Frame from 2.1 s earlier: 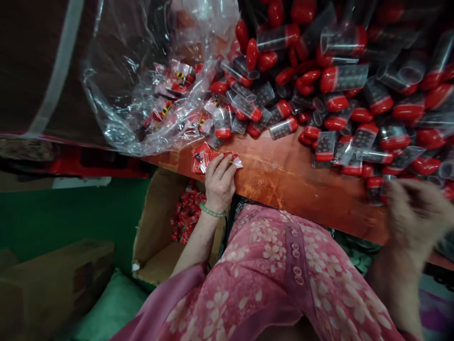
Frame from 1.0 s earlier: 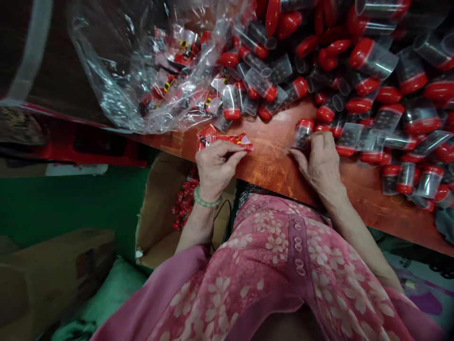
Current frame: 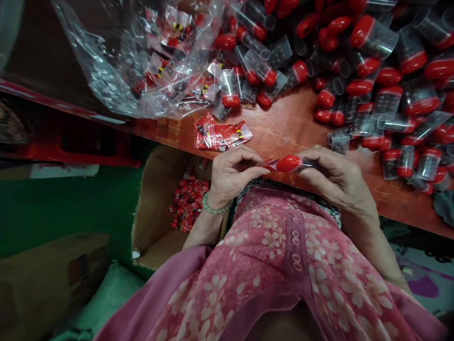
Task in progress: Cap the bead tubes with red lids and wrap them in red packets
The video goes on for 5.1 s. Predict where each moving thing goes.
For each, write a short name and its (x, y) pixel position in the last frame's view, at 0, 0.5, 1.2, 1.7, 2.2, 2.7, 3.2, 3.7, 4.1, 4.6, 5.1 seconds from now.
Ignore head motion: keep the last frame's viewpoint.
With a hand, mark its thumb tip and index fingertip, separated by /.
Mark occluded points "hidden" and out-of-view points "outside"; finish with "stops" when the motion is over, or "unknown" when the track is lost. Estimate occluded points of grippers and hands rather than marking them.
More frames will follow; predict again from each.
clear bead tube with red cap: (294, 164) (288, 177) (281, 179) (283, 156) (283, 152) (281, 146) (288, 140) (284, 137) (279, 138) (278, 145) (190, 168)
red printed packet sleeve: (267, 166) (268, 176) (266, 180) (266, 146) (270, 135) (267, 127) (274, 126) (276, 126) (273, 124) (275, 141) (186, 169)
left hand: (274, 170)/(263, 167) (279, 181)/(273, 180) (275, 182)/(275, 181) (268, 157)/(273, 152) (278, 145)/(276, 150) (281, 132)/(280, 138) (288, 132)/(294, 142) (289, 130)/(293, 138) (280, 125)/(284, 133) (285, 145)/(291, 150) (244, 157)/(243, 156)
right hand: (300, 170)/(290, 165) (291, 185)/(286, 177) (277, 184)/(275, 182) (288, 155)/(279, 157) (282, 164)/(280, 155) (279, 158)/(278, 152) (288, 148)/(287, 143) (285, 146)/(288, 145) (283, 150)/(292, 144) (280, 160)/(297, 156) (330, 152)/(331, 155)

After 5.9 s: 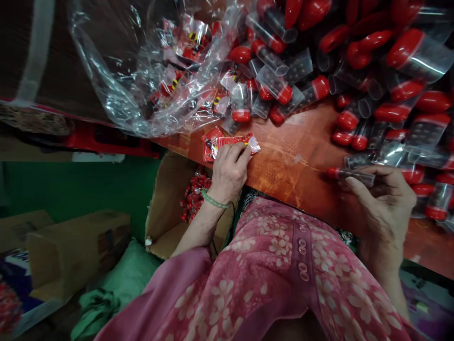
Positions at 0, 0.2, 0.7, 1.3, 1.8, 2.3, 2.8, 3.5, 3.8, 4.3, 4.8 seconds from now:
clear bead tube with red cap: (350, 176) (340, 176) (325, 176) (325, 176) (330, 175) (313, 180) (308, 187) (300, 185) (304, 179) (308, 166) (303, 157)
red printed packet sleeve: (236, 145) (236, 144) (236, 144) (237, 143) (260, 164) (277, 180) (278, 185) (279, 186) (278, 176) (284, 154) (284, 137)
left hand: (248, 156)/(251, 148) (246, 154)/(250, 153) (248, 150)/(249, 149) (249, 151)/(250, 150) (272, 169)/(263, 170) (290, 189)/(284, 183) (293, 195)/(287, 190) (292, 193)/(288, 192) (285, 184)/(291, 160) (299, 161)/(299, 162) (298, 147)/(296, 158)
right hand: (343, 179)/(357, 173) (334, 180)/(347, 175) (322, 180)/(325, 168) (322, 180)/(324, 174) (324, 180)/(329, 172) (309, 186)/(312, 181) (307, 194)/(305, 189) (298, 190)/(298, 186) (305, 179)/(306, 173) (310, 174)/(308, 165) (303, 167)/(302, 168)

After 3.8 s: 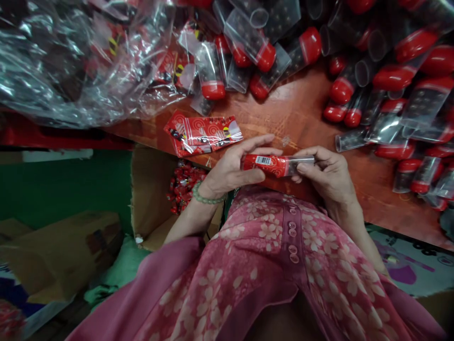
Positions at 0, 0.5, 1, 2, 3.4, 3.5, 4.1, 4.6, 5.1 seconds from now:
clear bead tube with red cap: (292, 166) (295, 151) (289, 143) (294, 135) (296, 126) (290, 126) (280, 128) (277, 132) (279, 134)
red printed packet sleeve: (264, 165) (269, 138) (268, 117) (275, 111) (271, 109) (268, 112) (257, 113) (256, 118) (266, 124)
left hand: (272, 174)/(278, 144) (287, 146)/(286, 146) (285, 129)/(284, 142) (273, 105)/(282, 130) (293, 112)/(302, 118) (292, 114)/(299, 115) (286, 116)/(298, 117) (290, 132)/(301, 133) (284, 129)/(297, 138)
right hand: (293, 166)/(295, 158) (299, 159)/(296, 148) (291, 152)/(291, 152) (294, 143)/(296, 142) (295, 132)/(295, 134) (292, 133)/(291, 136) (283, 134)/(279, 137) (285, 143)/(287, 138) (286, 148)/(292, 146)

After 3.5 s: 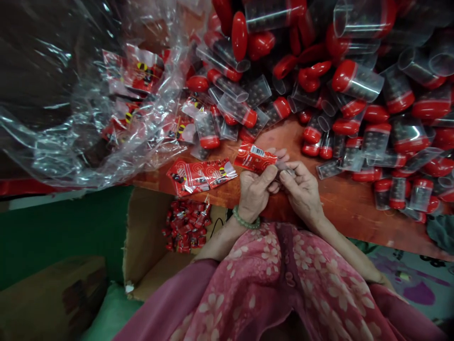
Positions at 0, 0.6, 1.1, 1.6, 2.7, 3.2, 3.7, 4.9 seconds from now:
clear bead tube with red cap: (277, 167) (268, 169) (266, 173) (269, 174) (160, 245) hidden hidden hidden
red printed packet sleeve: (257, 158) (248, 159) (248, 163) (256, 167) (158, 243) hidden hidden hidden
clear bead tube with red cap: (330, 170) (330, 170) (330, 170) (330, 170) (330, 170) (330, 170) (320, 173) (312, 198)
red printed packet sleeve: hidden hidden hidden (212, 173) (212, 173) (214, 172) (229, 174) (250, 183)
left hand: (276, 162)/(283, 156) (271, 164)/(282, 158) (276, 176)/(287, 170) (271, 172)/(284, 175) (179, 246)/(172, 242) (229, 182)/(229, 167) (236, 179)/(233, 181) (255, 186)/(255, 188)
right hand: (279, 173)/(279, 172) (271, 176)/(269, 174) (274, 183)/(276, 174) (275, 187)/(281, 181) (294, 199)/(296, 196) (329, 177)/(327, 159) (317, 177)/(311, 163) (312, 203)/(308, 189)

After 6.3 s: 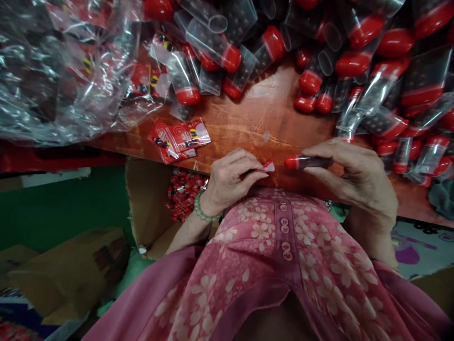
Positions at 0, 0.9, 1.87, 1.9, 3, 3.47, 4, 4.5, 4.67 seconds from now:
clear bead tube with red cap: (308, 163) (295, 164) (284, 178) (284, 178) (282, 159) (278, 160) (280, 163) (280, 157) (278, 156)
red printed packet sleeve: (262, 168) (258, 172) (259, 180) (259, 180) (257, 165) (253, 164) (251, 163) (253, 157) (252, 155)
left hand: (269, 175)/(263, 172) (269, 176)/(263, 175) (274, 187)/(273, 188) (274, 187)/(274, 188) (277, 172)/(275, 173) (267, 169)/(266, 158) (268, 167)/(262, 145) (263, 158)/(256, 145) (265, 156)/(255, 145)
right hand: (305, 170)/(296, 162) (298, 171)/(286, 167) (284, 179)/(277, 182) (284, 180)/(276, 182) (275, 167)/(271, 159) (274, 163)/(273, 156) (271, 171)/(267, 157) (270, 169)/(261, 153) (269, 166)/(260, 148)

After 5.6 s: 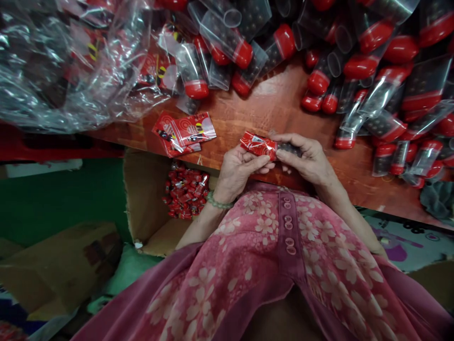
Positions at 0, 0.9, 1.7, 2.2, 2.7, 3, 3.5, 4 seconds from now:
clear bead tube with red cap: (284, 150) (287, 148) (288, 147) (288, 148) (288, 145) (285, 144) (276, 140) (268, 135)
red printed packet sleeve: (258, 146) (261, 144) (263, 143) (262, 143) (262, 138) (259, 138) (251, 130) (252, 118)
left hand: (275, 157)/(266, 153) (273, 149)/(271, 167) (275, 147)/(275, 167) (275, 145)/(274, 166) (269, 145)/(270, 160) (273, 141)/(269, 156) (268, 134)/(265, 148) (256, 123)/(263, 138)
right hand: (273, 153)/(268, 142) (281, 152)/(272, 138) (280, 149)/(275, 138) (277, 149)/(276, 138) (279, 147)/(278, 137) (277, 146)/(274, 137) (268, 142)/(264, 130) (266, 145)/(261, 121)

